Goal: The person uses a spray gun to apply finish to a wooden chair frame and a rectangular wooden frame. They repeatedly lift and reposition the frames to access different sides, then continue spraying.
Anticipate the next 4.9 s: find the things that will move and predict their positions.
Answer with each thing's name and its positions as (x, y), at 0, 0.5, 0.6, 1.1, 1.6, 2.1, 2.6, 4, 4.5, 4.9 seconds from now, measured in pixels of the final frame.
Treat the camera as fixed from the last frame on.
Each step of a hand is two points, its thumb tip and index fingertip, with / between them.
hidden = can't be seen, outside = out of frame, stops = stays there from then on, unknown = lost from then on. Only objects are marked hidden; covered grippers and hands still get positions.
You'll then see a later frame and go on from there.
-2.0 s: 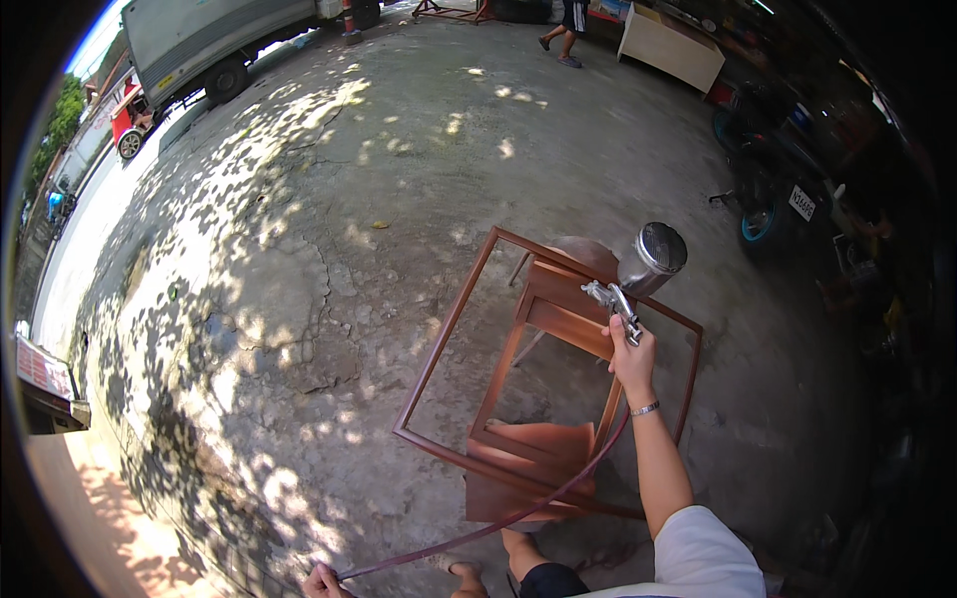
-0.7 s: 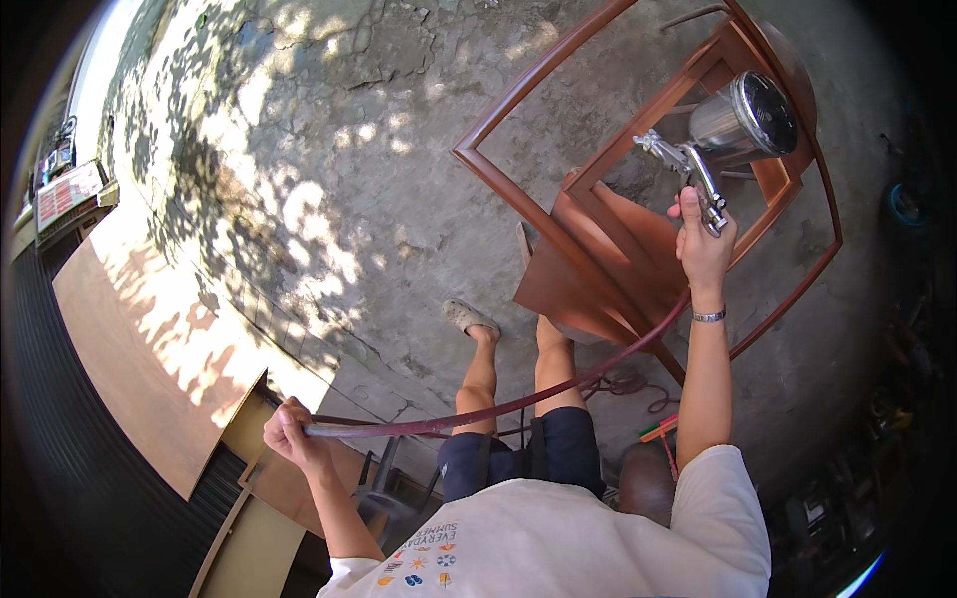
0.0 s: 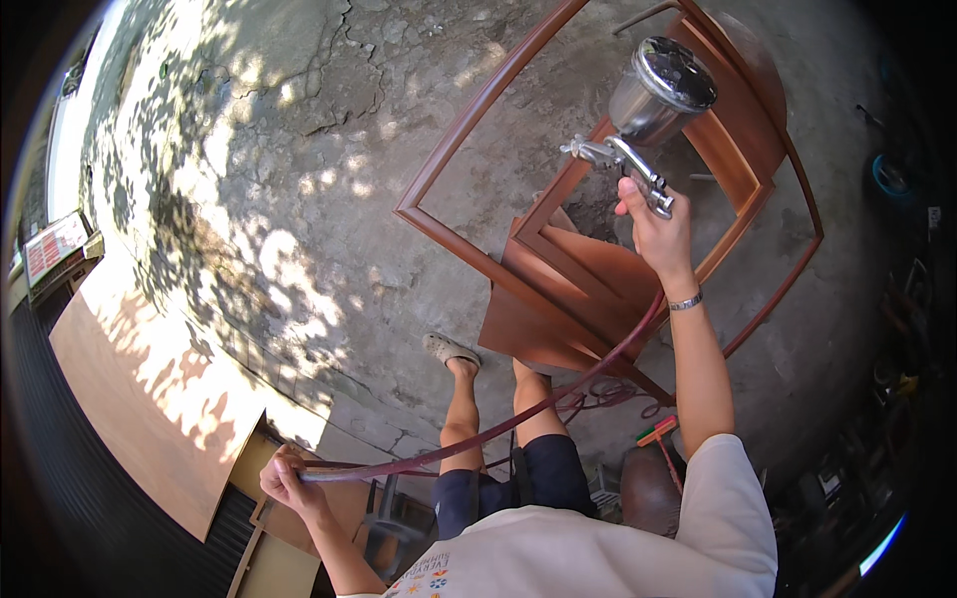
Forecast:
silver spray gun with paint cup: (640, 127) (728, 10) (737, 2) outside (447, 310) (491, 462) (527, 503) (485, 392) (593, 449) (642, 470)
long red air hose: (508, 425) (587, 279) (596, 254) (563, 314) (330, 470) (304, 474) (328, 463) (292, 414) (414, 458) (490, 474)
left hand: (275, 459)/(300, 473) (325, 431)/(342, 447) (338, 425)/(353, 443) (306, 408)/(319, 429) (219, 355)/(229, 378) (215, 359)/(222, 379) (218, 378)/(217, 395) (192, 341)/(191, 360) (268, 377)/(258, 392) (332, 413)/(312, 422)
right hand: (622, 183)/(620, 193) (711, 22)/(702, 38) (720, 4)/(714, 22) (694, 7)/(696, 34) (422, 368)/(433, 361) (440, 466)/(439, 456) (503, 489)/(502, 473) (443, 381)/(439, 374) (569, 438)/(560, 428) (631, 458)/(622, 450)

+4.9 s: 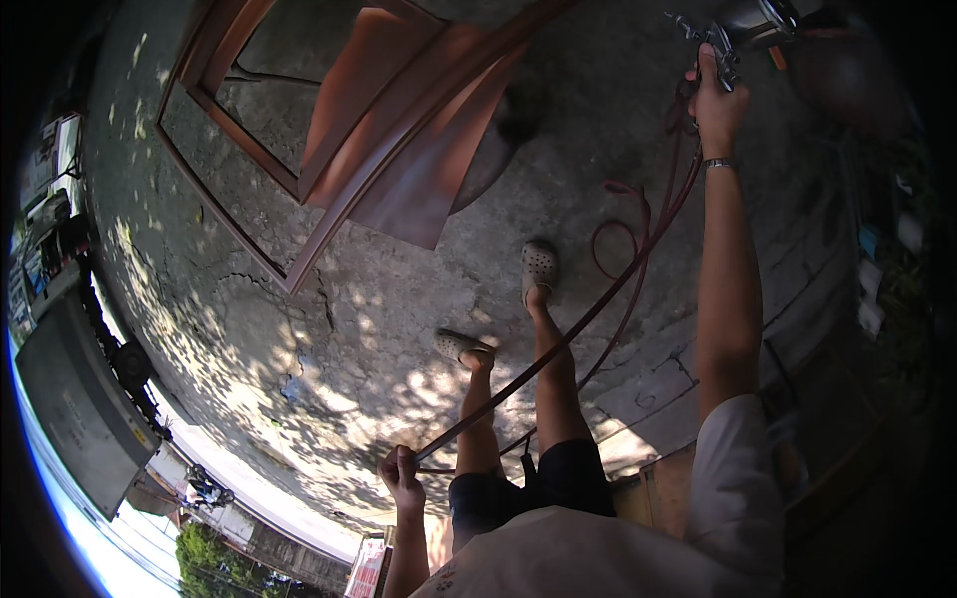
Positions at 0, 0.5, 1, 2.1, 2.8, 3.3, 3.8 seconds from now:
silver spray gun with paint cup: (733, 33) (700, 35) (355, 309) outside hidden hidden hidden
long red air hose: (580, 326) (546, 384) (371, 492) (447, 401) (271, 340) (162, 350) (138, 284)
left hand: (399, 446)/(412, 468) (370, 431)/(384, 454) (308, 448)/(322, 468) (307, 421)/(320, 443) (268, 422)/(269, 430) (194, 416)/(214, 428) (184, 422)/(201, 426)
right hand: (699, 47)/(694, 64) (678, 68)/(674, 94) (354, 371)/(371, 365) outside/(632, 35) unknown

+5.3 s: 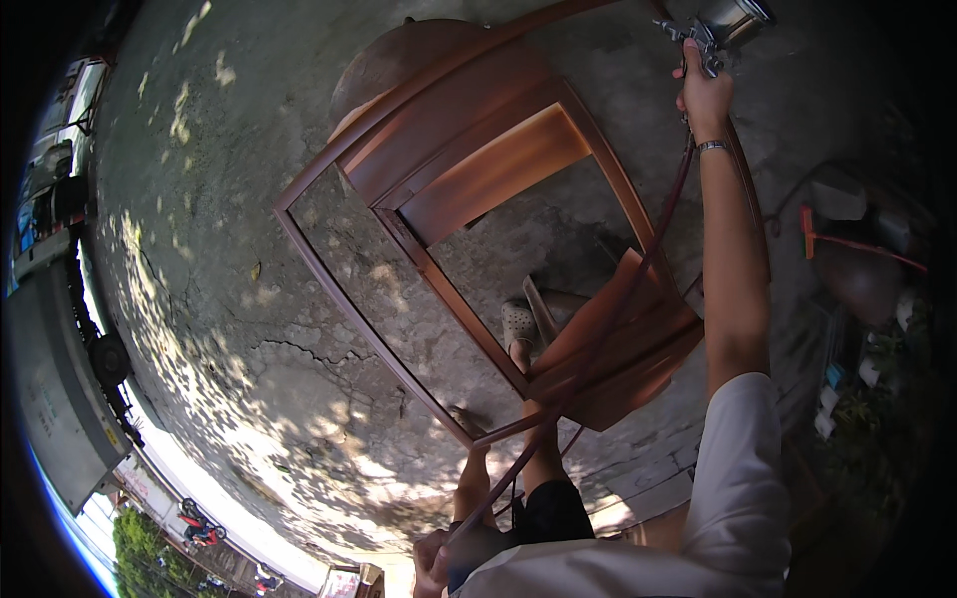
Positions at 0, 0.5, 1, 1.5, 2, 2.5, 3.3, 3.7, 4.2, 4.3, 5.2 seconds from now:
silver spray gun with paint cup: (715, 27) outside (331, 154) (192, 500) (171, 575) (145, 538) (181, 563) (248, 543) (268, 466) (266, 434) (229, 318)
long red air hose: (598, 351) (634, 363) (483, 460) (428, 547) (353, 554) (275, 516) (238, 443) (231, 410) (240, 359) (239, 347) (275, 336)
left hand: (444, 547)/(443, 537) (490, 540)/(481, 536) (424, 528)/(425, 541) (428, 512)/(432, 510) (380, 517)/(389, 514) (339, 520)/(347, 516) (224, 354)/(238, 345) (214, 243)/(220, 231) (154, 159)/(158, 152) (149, 155)/(155, 150) (132, 152)/(137, 148)
right hand: (685, 41)/(680, 68) (713, 9)/(714, 38) (336, 212)/(370, 227) (233, 534)/(250, 516) (201, 595)/(206, 582) (165, 553)/(167, 542) (177, 547)/(178, 532) (236, 524)/(241, 511) (256, 438)/(262, 427) (251, 405)/(256, 394) (200, 303)/(205, 306)

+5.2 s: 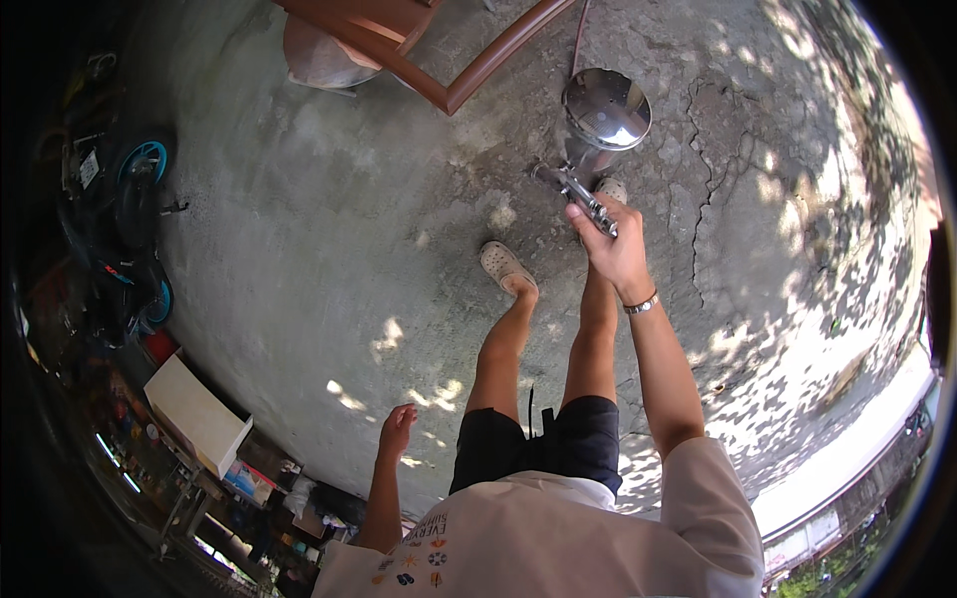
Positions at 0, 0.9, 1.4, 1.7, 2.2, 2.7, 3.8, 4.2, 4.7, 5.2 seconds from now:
silver spray gun with paint cup: (592, 149) outside hidden (751, 7) (602, 113) outside hidden hidden hidden hidden
long red air hose: (579, 37) (660, 92) (674, 75) (658, 82) (546, 24) (590, 59) hidden hidden hidden hidden
left hand: (410, 409)/(412, 406) (469, 362)/(469, 360) (482, 379)/(482, 381) (483, 385)/(485, 386) (469, 359)/(474, 360) (437, 337)/(446, 338) (871, 68)/(845, 36) unknown
right hand: (574, 208)/(586, 215) outside/(754, 13) outside (742, 35)/(738, 57) (590, 177)/(604, 181) outside/(700, 18) unknown

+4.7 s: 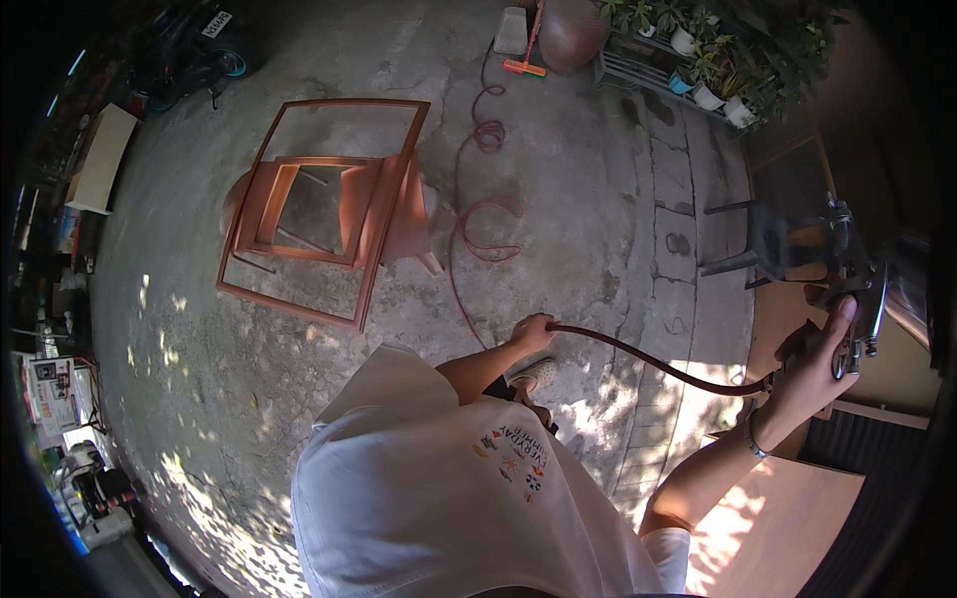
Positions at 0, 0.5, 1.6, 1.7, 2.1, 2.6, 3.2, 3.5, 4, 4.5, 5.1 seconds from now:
silver spray gun with paint cup: (875, 287) (842, 130) outside outside outside outside outside (173, 31) (144, 82) (168, 103) (280, 92)
long red air hose: (636, 353) (702, 275) outside outside outside outside (290, 12) (255, 36) (218, 64) (211, 75) (246, 72)
right hand: (850, 296)/(834, 283) (826, 140)/(815, 142) outside outside outside outside outside (187, 24)/(188, 32) (158, 71)/(159, 80) (176, 95)/(179, 101) (275, 91)/(275, 106)

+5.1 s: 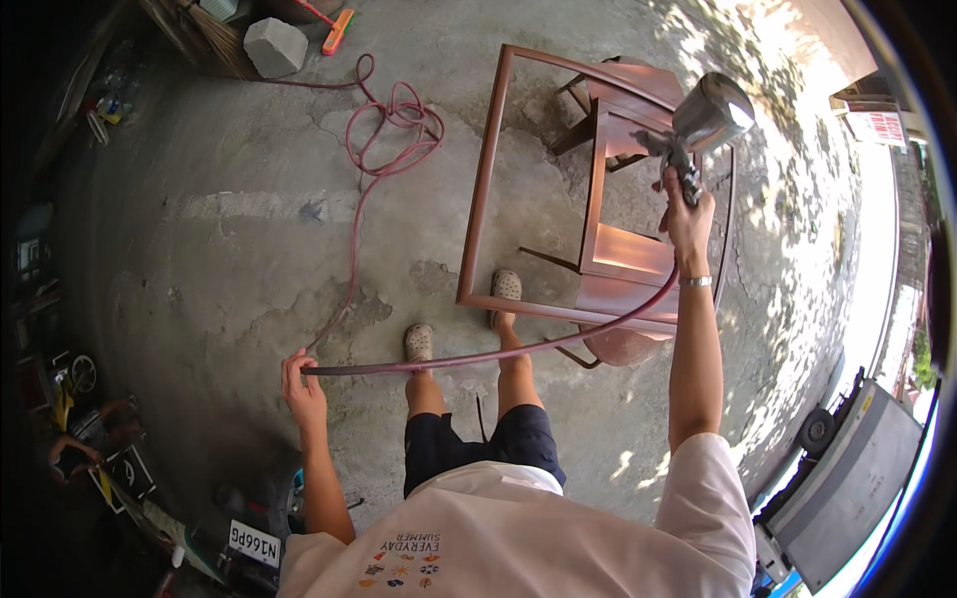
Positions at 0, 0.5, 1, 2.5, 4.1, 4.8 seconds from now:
silver spray gun with paint cup: (694, 135) (627, 52) (586, 149) (578, 13) hidden hidden
long red air hose: (516, 351) (533, 208) (513, 328) (487, 238) (72, 202) hidden
left hand: (310, 363)/(309, 362) (340, 341)/(339, 342) (330, 365)/(334, 356) (372, 419)/(372, 428) (106, 199)/(115, 187) unknown
right hand: (665, 168)/(659, 185) (612, 48)/(614, 64) (580, 185)/(586, 197) (550, 27)/(552, 51) unknown

